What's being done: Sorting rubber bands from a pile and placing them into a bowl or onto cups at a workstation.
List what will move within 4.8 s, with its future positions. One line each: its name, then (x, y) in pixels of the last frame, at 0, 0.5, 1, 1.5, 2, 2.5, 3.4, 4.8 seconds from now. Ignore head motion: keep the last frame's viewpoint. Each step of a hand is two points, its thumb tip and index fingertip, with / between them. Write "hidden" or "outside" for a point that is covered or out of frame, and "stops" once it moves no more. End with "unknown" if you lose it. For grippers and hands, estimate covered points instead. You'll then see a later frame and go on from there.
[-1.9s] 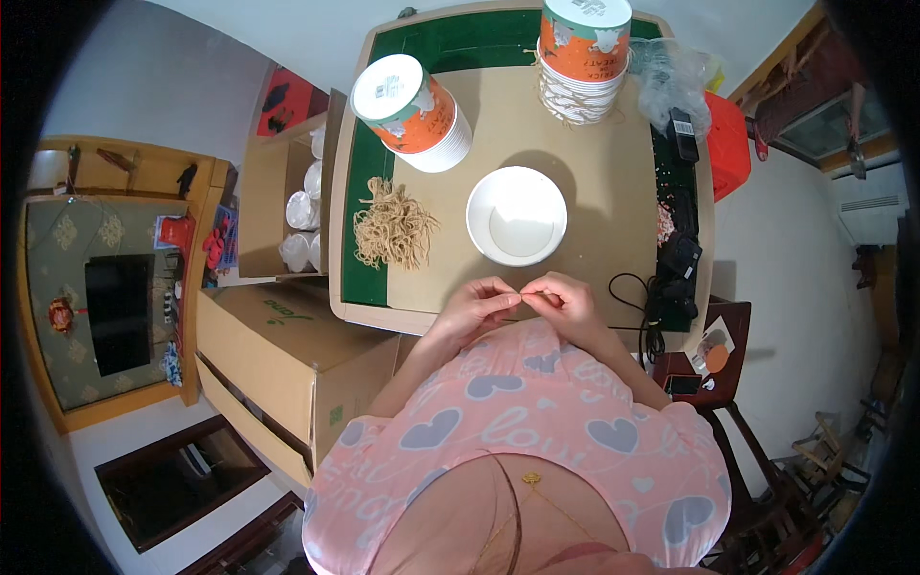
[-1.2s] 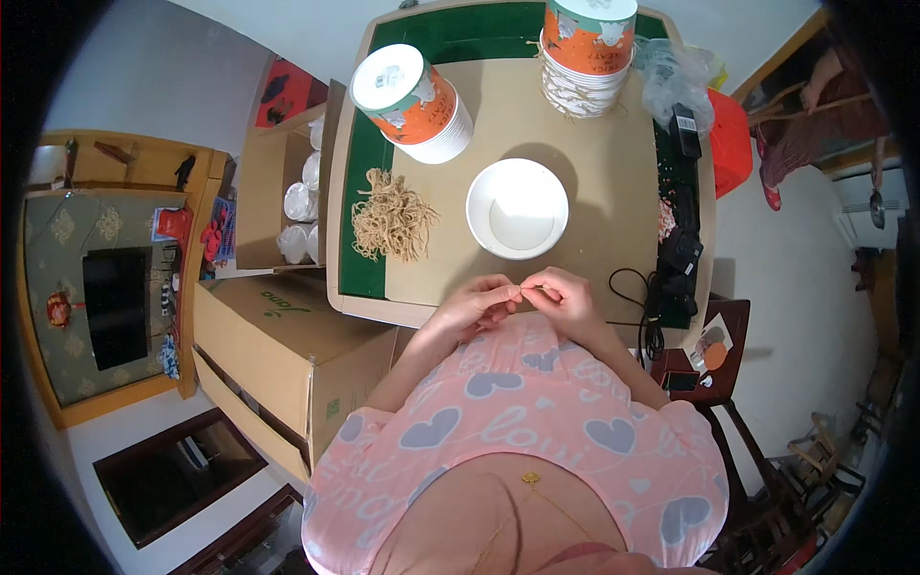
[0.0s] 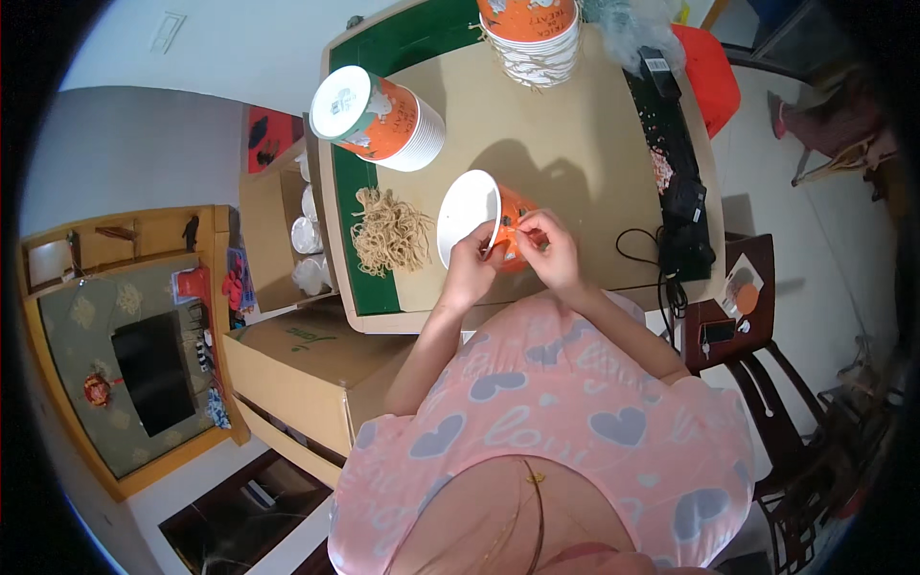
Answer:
orange paper bucket with white interior: (484, 220) (473, 216) (483, 215) (482, 216) (481, 218) (479, 217) (475, 202) (471, 234)
tan twine string: (512, 230) (521, 232) (536, 247) (533, 259) (530, 255) (546, 225) (515, 223) (525, 232)
left hand: (502, 248)/(505, 225) (510, 243)/(518, 210) (532, 259)/(535, 251) (522, 257)/(519, 263) (525, 253)/(520, 257) (529, 234)/(516, 208) (506, 232)/(515, 214) (522, 235)/(519, 225)
right hand: (520, 233)/(526, 228) (525, 233)/(527, 234) (540, 254)/(539, 255) (534, 267)/(534, 257) (536, 259)/(538, 256) (543, 230)/(546, 229) (519, 225)/(525, 219) (529, 239)/(520, 210)

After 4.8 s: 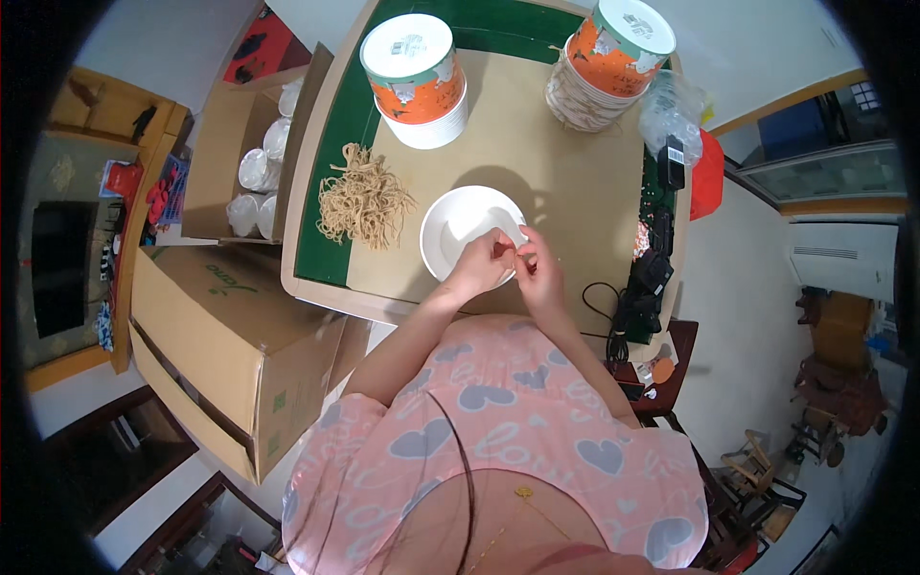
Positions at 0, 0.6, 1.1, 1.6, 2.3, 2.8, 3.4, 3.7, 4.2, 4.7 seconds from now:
orange paper bucket with white interior: (473, 236) (490, 231) (487, 240) (495, 226) (495, 228) (493, 231) (490, 233) (486, 231) (485, 234) (470, 239)
tan twine string: (516, 252) (519, 261) (522, 263) (519, 264) (527, 263) (530, 269) (526, 271) (524, 270) (506, 255) (514, 268)
left hand: (511, 253)/(508, 243) (512, 256)/(507, 236) (513, 257)/(507, 231) (512, 261)/(506, 233) (523, 263)/(519, 253) (525, 265)/(518, 259) (516, 271)/(511, 268) (510, 264)/(509, 262) (500, 256)/(500, 256) (502, 258)/(503, 266)
right hand: (518, 259)/(523, 230) (522, 266)/(529, 251) (528, 268)/(533, 252) (524, 268)/(529, 252) (532, 265)/(532, 263) (537, 270)/(539, 268) (535, 273)/(536, 273) (535, 271)/(536, 271) (531, 266)/(532, 268) (531, 263)/(534, 261)

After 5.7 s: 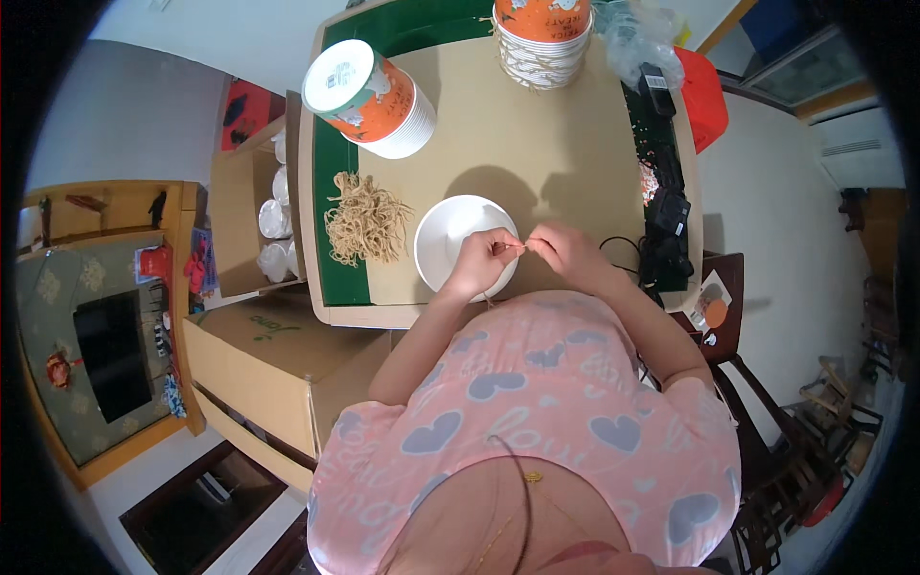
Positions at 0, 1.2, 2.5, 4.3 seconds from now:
orange paper bucket with white interior: (466, 247) (469, 233) (474, 188) (474, 188)
tan twine string: (510, 250) (508, 242) (442, 162) (696, 99)
left hand: (516, 252)/(516, 252) (503, 239)/(501, 242) (429, 128)/(440, 108) outside
right hand: (534, 245)/(537, 241) (517, 244)/(520, 239) (468, 148)/(464, 138) (706, 110)/(705, 109)

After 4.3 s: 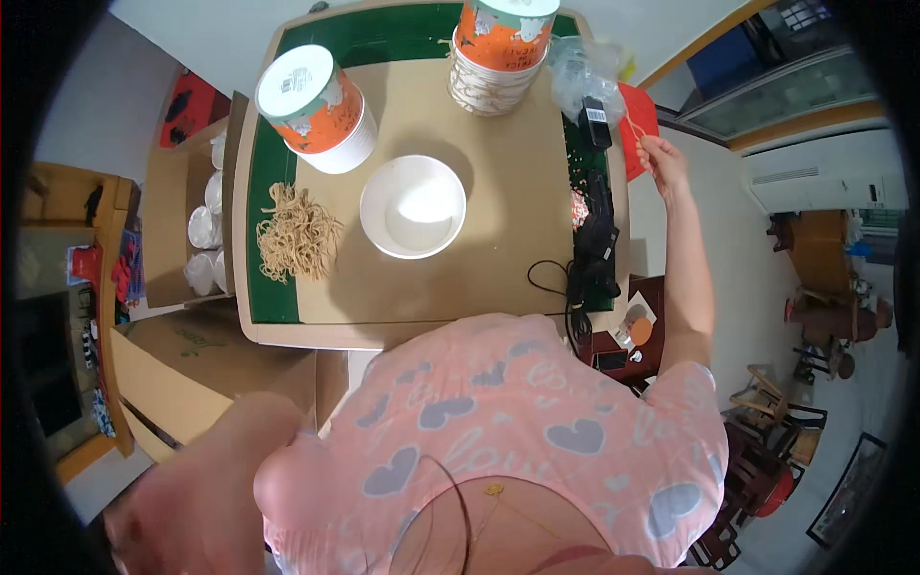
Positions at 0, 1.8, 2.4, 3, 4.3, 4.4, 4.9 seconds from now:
tan twine string: hidden hidden hidden (274, 210) (210, 224) (249, 240) (433, 305)
right hand: (643, 140)/(642, 139) (654, 62)/(655, 56) (517, 153)/(514, 142) (501, 203)/(495, 197) (450, 254)/(444, 244) (430, 258)/(422, 233) (463, 298)/(465, 299)

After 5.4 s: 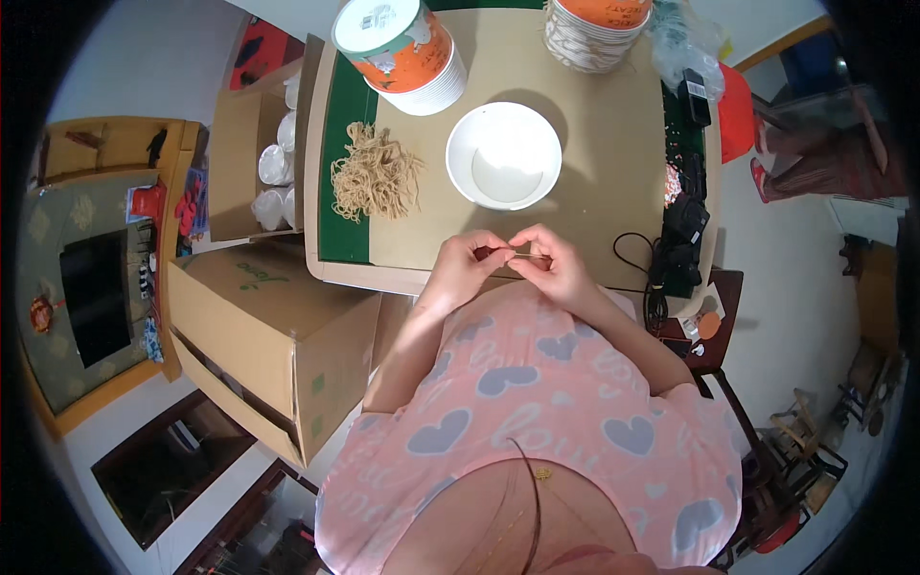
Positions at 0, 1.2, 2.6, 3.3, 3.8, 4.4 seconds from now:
orange paper bucket with white interior: (503, 155) (503, 155) (492, 156) (503, 169) (500, 172) (506, 184)
tan twine string: (520, 254) (527, 246) (523, 184) (557, 194) stops
left hand: (505, 254)/(507, 252) (525, 239)/(520, 257) (508, 191)/(513, 175) (542, 198)/(548, 188) (542, 197)/(541, 195) (554, 202)/(542, 171)
right hand: (514, 264)/(516, 247) (537, 248)/(537, 247) (529, 187)/(535, 184) (555, 197)/(555, 194) (558, 206)/(564, 178) (558, 197)/(556, 164)

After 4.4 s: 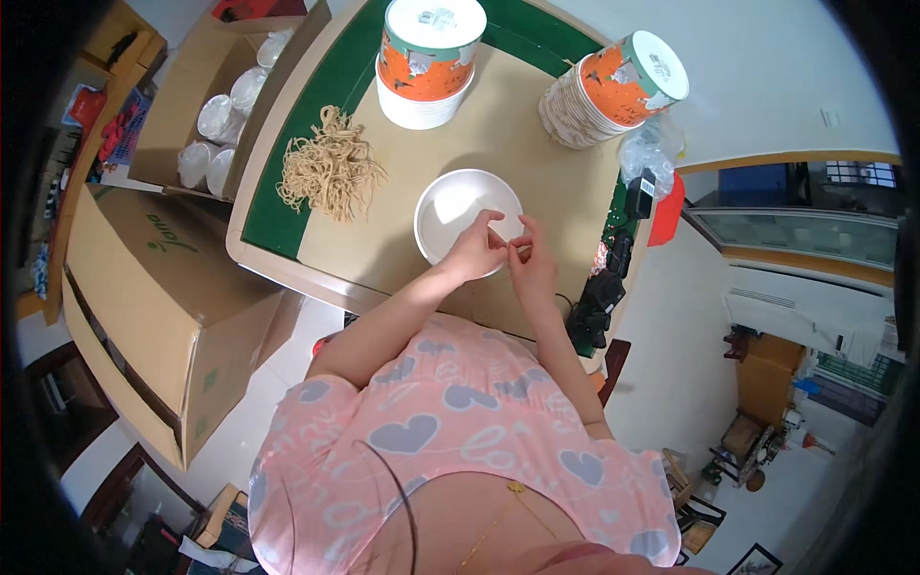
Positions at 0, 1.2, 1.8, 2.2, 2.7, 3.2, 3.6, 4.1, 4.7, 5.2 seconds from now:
orange paper bucket with white interior: (469, 223) (466, 237) (465, 253) (463, 254) (463, 260) (464, 254) (453, 269) (487, 238) (487, 242) (481, 243)
tan twine string: (507, 246) (503, 272) (480, 283) (468, 283) (466, 289) (476, 284) (488, 283) (497, 295) (493, 296) (485, 291)
left hand: (504, 251)/(499, 220) (498, 262)/(496, 264) (499, 272)/(487, 286) (493, 274)/(480, 288) (488, 285)/(473, 291) (488, 284)/(484, 285) (503, 287)/(497, 283) (487, 298)/(492, 296) (480, 302)/(493, 300) (486, 294)/(490, 290)
right hand: (511, 249)/(521, 219) (512, 273)/(514, 266) (495, 288)/(499, 281) (490, 302)/(494, 298) (485, 298)/(489, 296) (494, 290)/(499, 288) (498, 286)/(497, 288) (498, 291)/(495, 291) (495, 291)/(491, 291) (491, 293)/(487, 289)

